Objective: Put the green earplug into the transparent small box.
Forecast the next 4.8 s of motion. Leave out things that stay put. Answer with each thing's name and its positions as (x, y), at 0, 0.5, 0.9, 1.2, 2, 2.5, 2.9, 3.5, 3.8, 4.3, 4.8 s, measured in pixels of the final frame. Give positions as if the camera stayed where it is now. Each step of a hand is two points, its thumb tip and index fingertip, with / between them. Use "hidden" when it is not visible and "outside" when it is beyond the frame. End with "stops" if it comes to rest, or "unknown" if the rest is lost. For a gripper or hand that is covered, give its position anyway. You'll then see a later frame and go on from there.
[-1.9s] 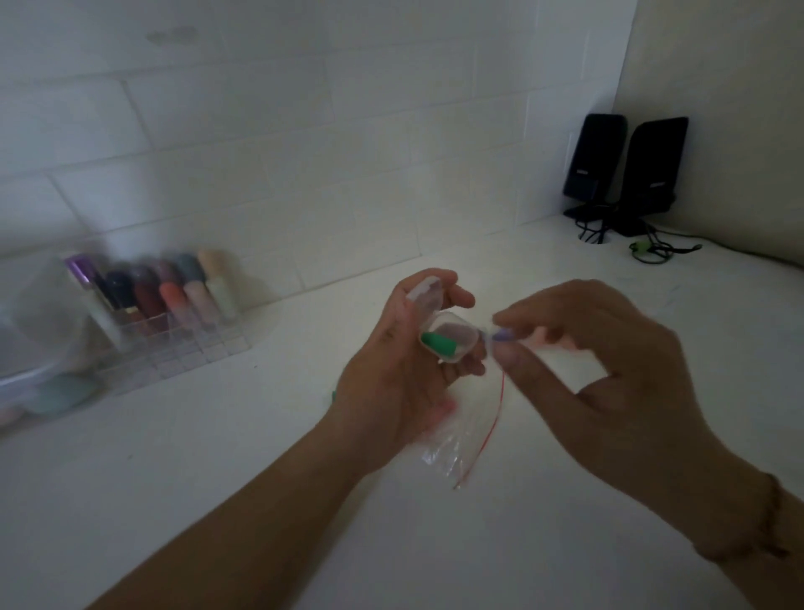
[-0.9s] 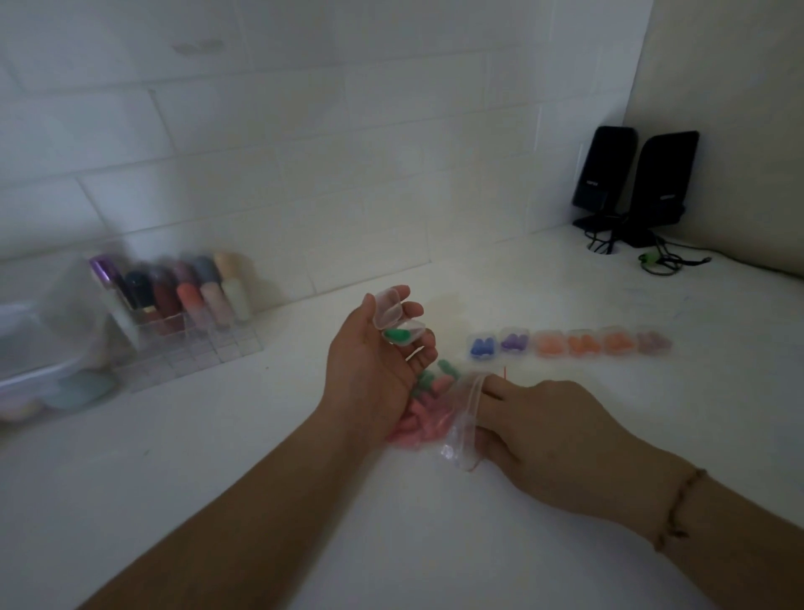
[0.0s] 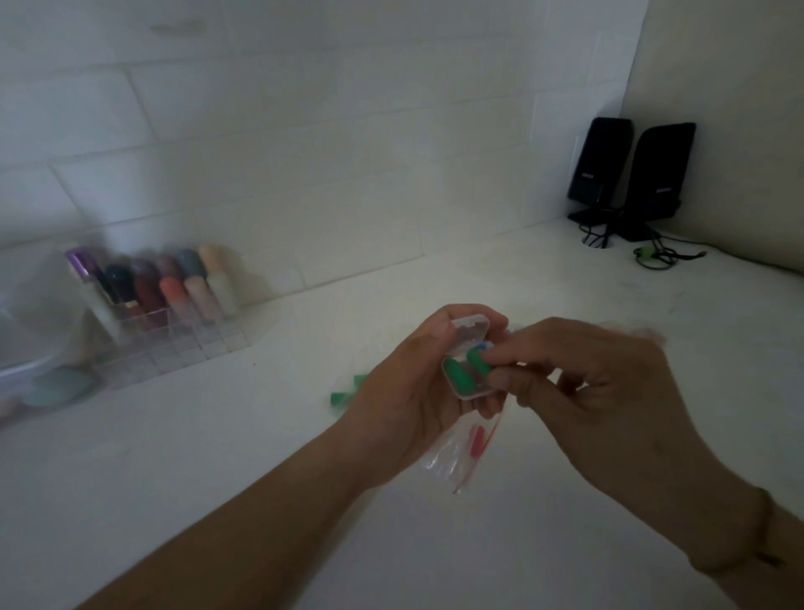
small transparent box: (467, 371) (466, 371) (514, 332) (520, 367) (484, 373) stops
small transparent box: hidden hidden hidden hidden hidden hidden (770, 377) (499, 349) (494, 348) (487, 346) (493, 352)
left hand: (454, 324)/(502, 333) (470, 373)/(471, 277) (515, 401)/(486, 288) (478, 440)/(510, 374) (743, 470)/(735, 393) outside outside/(794, 370) (515, 357)/(478, 260) (488, 339)/(465, 269) (489, 337)/(450, 250) (493, 337)/(473, 255)
right hand: (482, 374)/(478, 361) (502, 334)/(480, 348) (519, 329)/(513, 326) (524, 360)/(534, 353) outside outside (792, 213)/(786, 221) (513, 348)/(519, 351) (515, 349)/(519, 379) (511, 349)/(514, 374) (518, 355)/(521, 378)

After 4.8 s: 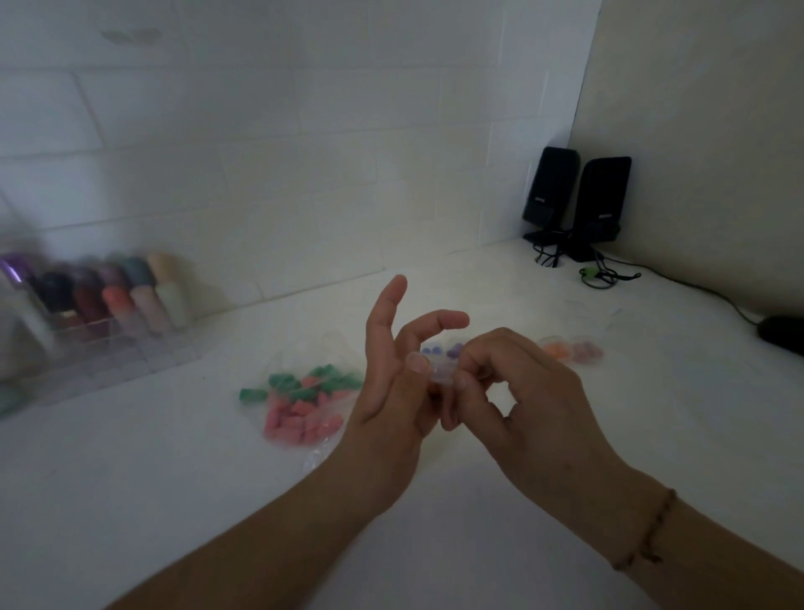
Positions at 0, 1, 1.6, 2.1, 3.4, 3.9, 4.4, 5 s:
small transparent box: (435, 366) (323, 302) (345, 330) (351, 344) (346, 342) (374, 362) (401, 375) (330, 330)
clear zip bag of earplugs: (305, 409) (305, 409) (334, 439) (351, 442) (337, 445) (352, 473) stops
green earplug: hidden hidden hidden hidden hidden (407, 386) (391, 386) (330, 333)
left hand: (434, 352)/(417, 273) (337, 261)/(356, 253) (344, 301)/(369, 318) (348, 309)/(375, 326) (338, 303)/(369, 316) (377, 312)/(415, 327) (393, 324)/(431, 332) (339, 306)/(351, 287)
right hand: (458, 369)/(461, 391) (450, 395)/(437, 384) (369, 473)/(367, 438) (375, 456)/(384, 427) (381, 462)/(386, 441) (405, 399)/(424, 395) (398, 407)/(397, 398) (440, 411)/(440, 429)

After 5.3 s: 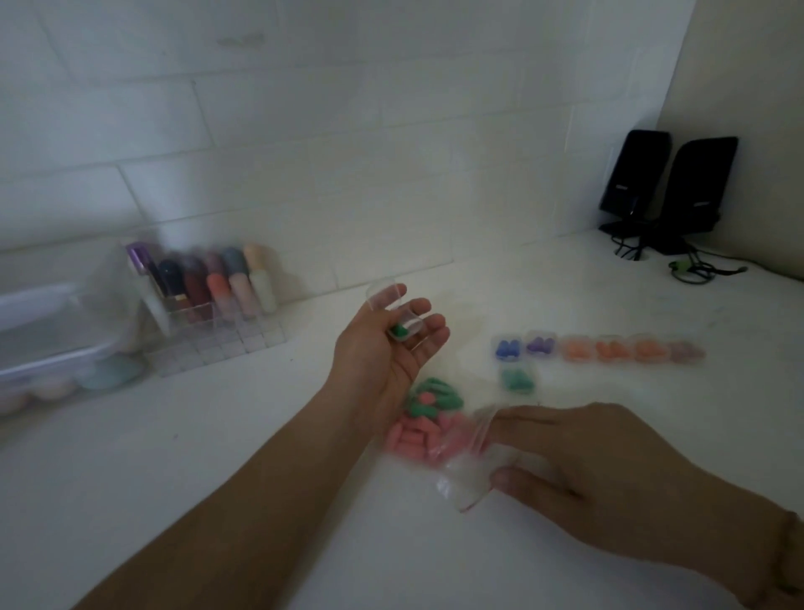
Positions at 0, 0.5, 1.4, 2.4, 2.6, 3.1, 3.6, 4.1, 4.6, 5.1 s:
small transparent box: (401, 323) (417, 334) (470, 342) (522, 374) (518, 375) (529, 381) (590, 363) hidden hidden hidden
clear zip bag of earplugs: (437, 434) (444, 433) (465, 438) stops
green earplug: (398, 332) (416, 342) (463, 348) (510, 382) (507, 380) (517, 385) hidden hidden hidden hidden
green earplug: hidden hidden (557, 352) (530, 366) (524, 369) (534, 375) hidden hidden hidden hidden
left hand: (404, 310)/(411, 288) (419, 318)/(431, 301) (461, 293)/(494, 300) (510, 321)/(538, 333) (534, 331)/(547, 330) (535, 394)/(527, 279) (526, 357)/(534, 336) (588, 353)/(593, 339) (754, 336)/(725, 307) (772, 307)/(763, 290)
right hand: (489, 474)/(468, 444) (467, 445)/(441, 418) (572, 336)/(549, 347) (525, 373)/(515, 352) (529, 373)/(521, 350) (524, 386)/(523, 376) (585, 363)/(582, 344) (616, 304)/(626, 329) outside outside/(795, 293)

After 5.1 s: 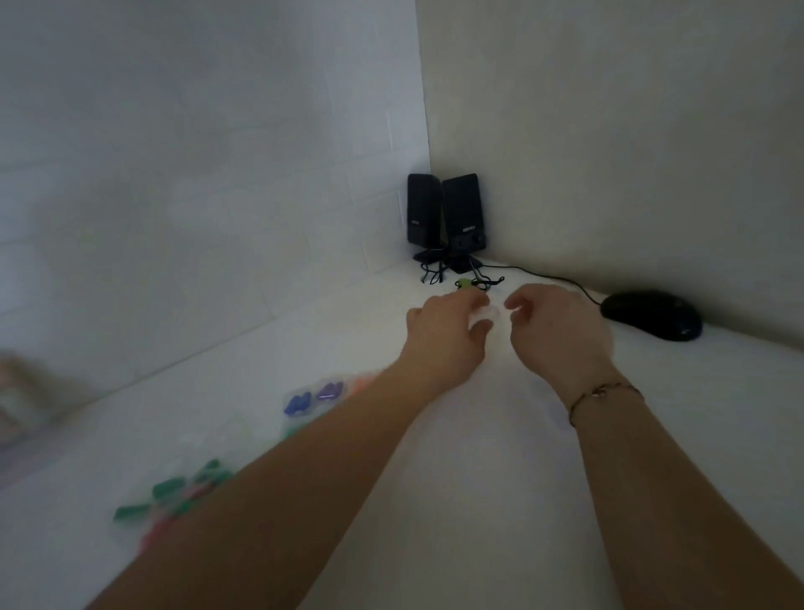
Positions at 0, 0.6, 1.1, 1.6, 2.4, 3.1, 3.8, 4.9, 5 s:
small transparent box: (485, 316) (243, 412) (236, 428) (166, 414) (182, 414) (197, 419) (189, 417) (202, 415) (207, 419)
clear zip bag of earplugs: (173, 493) (173, 493) (173, 493) (173, 493) (152, 547) (161, 551) (155, 558) stops
green earplug: hidden hidden hidden hidden hidden hidden (232, 465) (203, 426) (206, 430)
left hand: (488, 316)/(485, 301) (232, 425)/(245, 375) (217, 443)/(239, 388) (181, 410)/(191, 395) (202, 405)/(186, 398) (218, 413)/(207, 401) (207, 423)/(206, 403) stops
right hand: (518, 305)/(506, 299) (263, 411)/(268, 412) (266, 425)/(271, 431) (231, 469)/(235, 474) (185, 565)/(172, 528) (186, 572)/(149, 549) (223, 478)/(221, 476) (252, 588)/(221, 562) (221, 608)/(213, 549)

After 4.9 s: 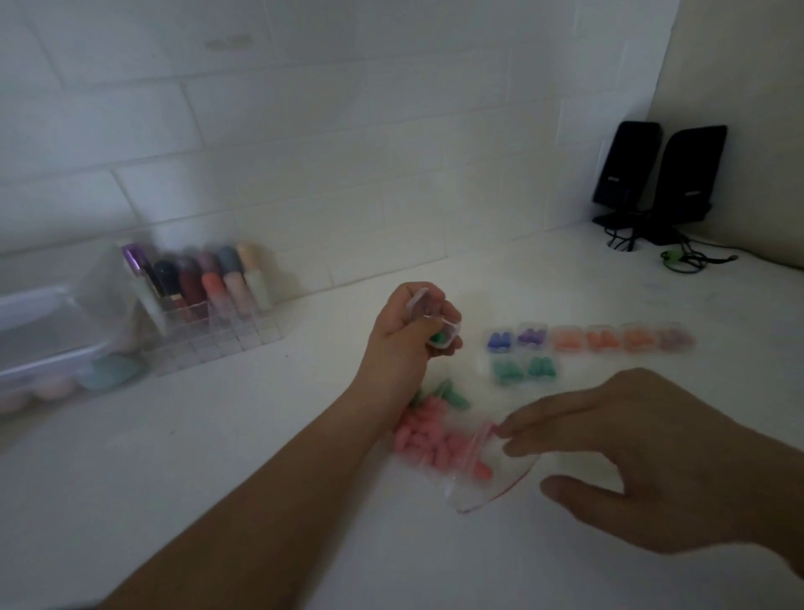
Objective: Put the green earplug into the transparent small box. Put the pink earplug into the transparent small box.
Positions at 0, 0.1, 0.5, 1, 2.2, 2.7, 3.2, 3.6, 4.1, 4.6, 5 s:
small transparent box: (437, 327) (437, 333) (441, 338) (438, 336) (496, 369) (501, 365) (605, 307) (578, 366) stops
small transparent box: hidden hidden hidden hidden hidden hidden hidden hidden hidden (695, 277) (639, 274)
clear zip bag of earplugs: (448, 443) (447, 440) (443, 434) (448, 435) (461, 457) stops
green earplug: (437, 338) (435, 343) (440, 347) (435, 344) (487, 371) hidden hidden hidden hidden hidden hidden
green earplug: hidden hidden hidden (490, 412) (503, 365) hidden hidden hidden hidden hidden hidden
left hand: (438, 329)/(443, 307) (436, 333)/(442, 312) (436, 337)/(448, 317) (435, 327)/(448, 314) (494, 311)/(521, 331) (534, 375)/(509, 273) (511, 344)/(513, 307) (566, 351)/(570, 328) (670, 297)/(665, 271) (693, 278)/(707, 276) (649, 270)/(656, 271)
right hand: (540, 496)/(501, 463) (514, 503)/(477, 450) (460, 464)/(458, 429) (484, 446)/(494, 429) (516, 370)/(507, 368) (512, 369)/(517, 369) (614, 306)/(622, 296) (589, 357)/(615, 368) outside outside/(795, 268) (664, 268)/(653, 271)

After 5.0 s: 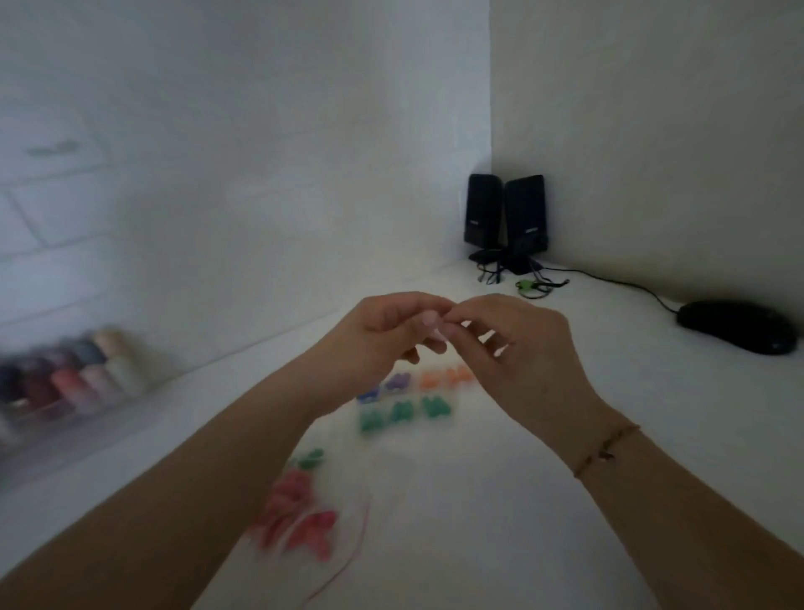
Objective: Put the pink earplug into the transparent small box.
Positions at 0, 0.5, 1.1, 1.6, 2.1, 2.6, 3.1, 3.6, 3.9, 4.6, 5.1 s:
small transparent box: (435, 323) (308, 405) (318, 411) (256, 390) (265, 420) (273, 415) (282, 409) (292, 403) (314, 423) hidden hidden
clear zip bag of earplugs: (305, 518) (305, 518) (305, 518) (305, 518) (301, 511) (317, 503) (307, 511) (290, 525) (290, 525) (290, 525) hidden
green earplug: hidden hidden hidden hidden hidden hidden hidden (281, 435) (297, 438) hidden hidden
left hand: (441, 319)/(456, 316) (307, 420)/(327, 370) (338, 467)/(353, 396) (274, 394)/(277, 399) (302, 429)/(285, 443) (306, 423)/(301, 434) (291, 397)/(290, 416) (308, 433)/(311, 400) (314, 469)/(332, 415) unknown
right hand: (444, 318)/(443, 320) (330, 399)/(337, 401) (321, 397)/(334, 405) unknown

